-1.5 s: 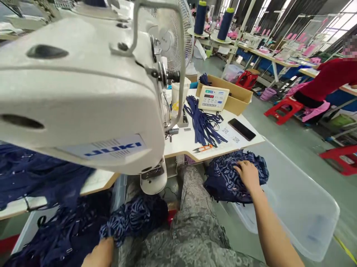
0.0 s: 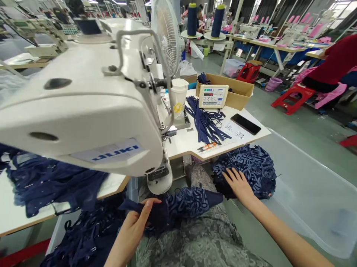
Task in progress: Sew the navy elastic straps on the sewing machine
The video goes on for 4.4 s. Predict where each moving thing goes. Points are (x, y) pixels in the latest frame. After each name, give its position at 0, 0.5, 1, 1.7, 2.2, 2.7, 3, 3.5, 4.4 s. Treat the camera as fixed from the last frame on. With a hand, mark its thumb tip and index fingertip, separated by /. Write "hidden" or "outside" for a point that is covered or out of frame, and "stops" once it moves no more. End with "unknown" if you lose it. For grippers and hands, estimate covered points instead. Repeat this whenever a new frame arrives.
navy patterned lace bra: (176, 206) (179, 206) (182, 205) (176, 209) (183, 208) stops
right hand: (232, 181)/(222, 173) (268, 171)/(252, 162) (222, 178)/(213, 173) (175, 191)/(174, 191) (171, 173)/(176, 174) (167, 171)/(166, 174) (167, 170)/(167, 175) (167, 169)/(169, 176) (174, 173)/(175, 175)

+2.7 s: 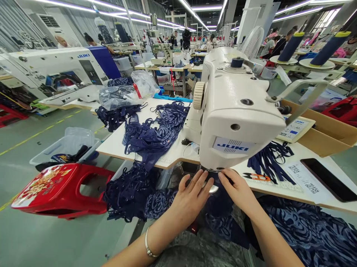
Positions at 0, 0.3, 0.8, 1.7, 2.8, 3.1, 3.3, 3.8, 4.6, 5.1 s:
navy patterned lace bra: (222, 215) (221, 213) (220, 212) (219, 213) (218, 218) (218, 218) (217, 216) (217, 199) (216, 200) (213, 198)
left hand: (208, 192)/(212, 180) (208, 192)/(212, 179) (209, 192)/(212, 179) (208, 191)/(210, 179) (193, 195)/(202, 188) (204, 197)/(209, 193) (205, 197)/(210, 194) (204, 191)/(211, 180) (204, 189)/(211, 178) (202, 190)/(208, 178)
right hand: (219, 174)/(215, 175) (219, 173)/(216, 177) (219, 172)/(217, 178) (221, 179)/(218, 181) (210, 176)/(210, 182) (210, 180)/(210, 185) (211, 178)/(213, 184) (219, 171)/(220, 171) stops

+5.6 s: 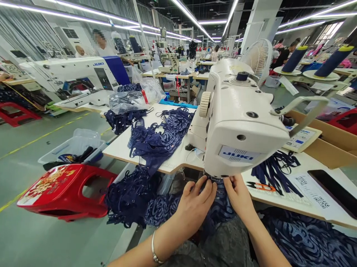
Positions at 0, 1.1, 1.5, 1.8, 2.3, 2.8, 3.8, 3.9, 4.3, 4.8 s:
navy patterned lace bra: (220, 208) (222, 206) (213, 216) (214, 210) (213, 201) (213, 199) (212, 197) stops
navy elastic strap: hidden hidden (232, 190) (226, 186) (229, 181) (228, 181) stops
left hand: (208, 195)/(215, 184) (228, 206)/(221, 194) (210, 207)/(217, 199) (208, 197)/(215, 193) (214, 206)/(222, 198) (209, 208)/(220, 201) (214, 204)/(220, 194) stops

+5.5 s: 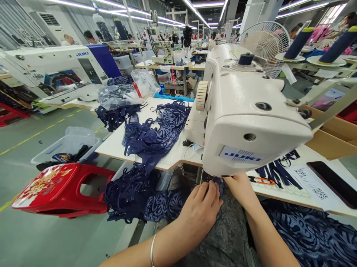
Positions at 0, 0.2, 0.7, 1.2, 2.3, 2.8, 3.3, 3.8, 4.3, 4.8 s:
navy patterned lace bra: (215, 189) (216, 187) (214, 187) (216, 185) (216, 186) (217, 185) (218, 187) (201, 201) (177, 203) (169, 206)
navy elastic strap: hidden hidden hidden hidden hidden hidden hidden hidden (231, 174) (270, 206)
left hand: (220, 201)/(219, 185) (222, 198)/(218, 182) (224, 195)/(218, 183) (224, 195)/(219, 183) (223, 198)/(219, 184) (225, 196)/(220, 182) (221, 193)/(216, 180) (186, 191)/(176, 202) (157, 185)/(152, 188) (139, 173)/(133, 171)
right hand: (220, 171)/(218, 167) (219, 168)/(214, 160) (219, 165)/(214, 167) (217, 166)/(211, 162) (218, 167)/(212, 159) (217, 166)/(211, 161) (219, 163)/(210, 157) (217, 164)/(212, 157) (249, 165)/(248, 166) outside/(352, 204)

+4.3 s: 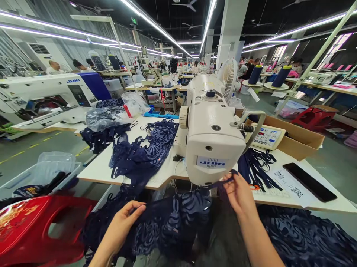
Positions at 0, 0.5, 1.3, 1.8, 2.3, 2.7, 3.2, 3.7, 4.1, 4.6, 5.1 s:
navy patterned lace bra: (170, 222) (161, 223) (202, 242) (203, 243) (206, 245) (205, 239) (207, 240) (211, 237) (211, 238) (211, 236) (209, 233)
navy elastic strap: (219, 183) (257, 210) (212, 216) (211, 221) (210, 225) (212, 223) (221, 227) (228, 214) (236, 232) (225, 210) (216, 202)
left hand: (148, 205)/(143, 209) (130, 192)/(123, 192) (208, 217)/(208, 218) (203, 221)/(207, 227) (205, 226)/(208, 234) (207, 228)/(210, 236) (207, 220)/(202, 219) (210, 220)/(209, 221) (207, 222)/(210, 226) (208, 221)/(208, 225) (207, 217)/(204, 219)
right hand: (232, 172)/(232, 173) (322, 190)/(314, 196) (214, 218)/(212, 215) (214, 218)/(207, 218) (214, 222)/(210, 225) (215, 214)/(208, 216) (220, 211)/(217, 208) (214, 216)/(215, 215) (216, 222)/(216, 224) (215, 214)/(214, 213) (211, 212)/(209, 208)

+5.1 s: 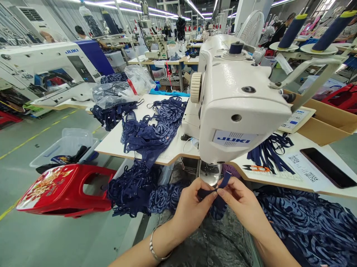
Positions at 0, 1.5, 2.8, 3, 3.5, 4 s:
navy patterned lace bra: (216, 206) (210, 193) (217, 179) (218, 180) (218, 178) (214, 177)
navy elastic strap: (225, 180) (219, 171) hidden hidden hidden hidden
left hand: (215, 192)/(212, 194) (205, 184)/(199, 172) (215, 184)/(214, 170) stops
right hand: (219, 188)/(217, 185) (215, 175)/(216, 174) (216, 155)/(211, 151) (216, 154)/(210, 151) (216, 155)/(211, 149) (214, 158)/(210, 156)

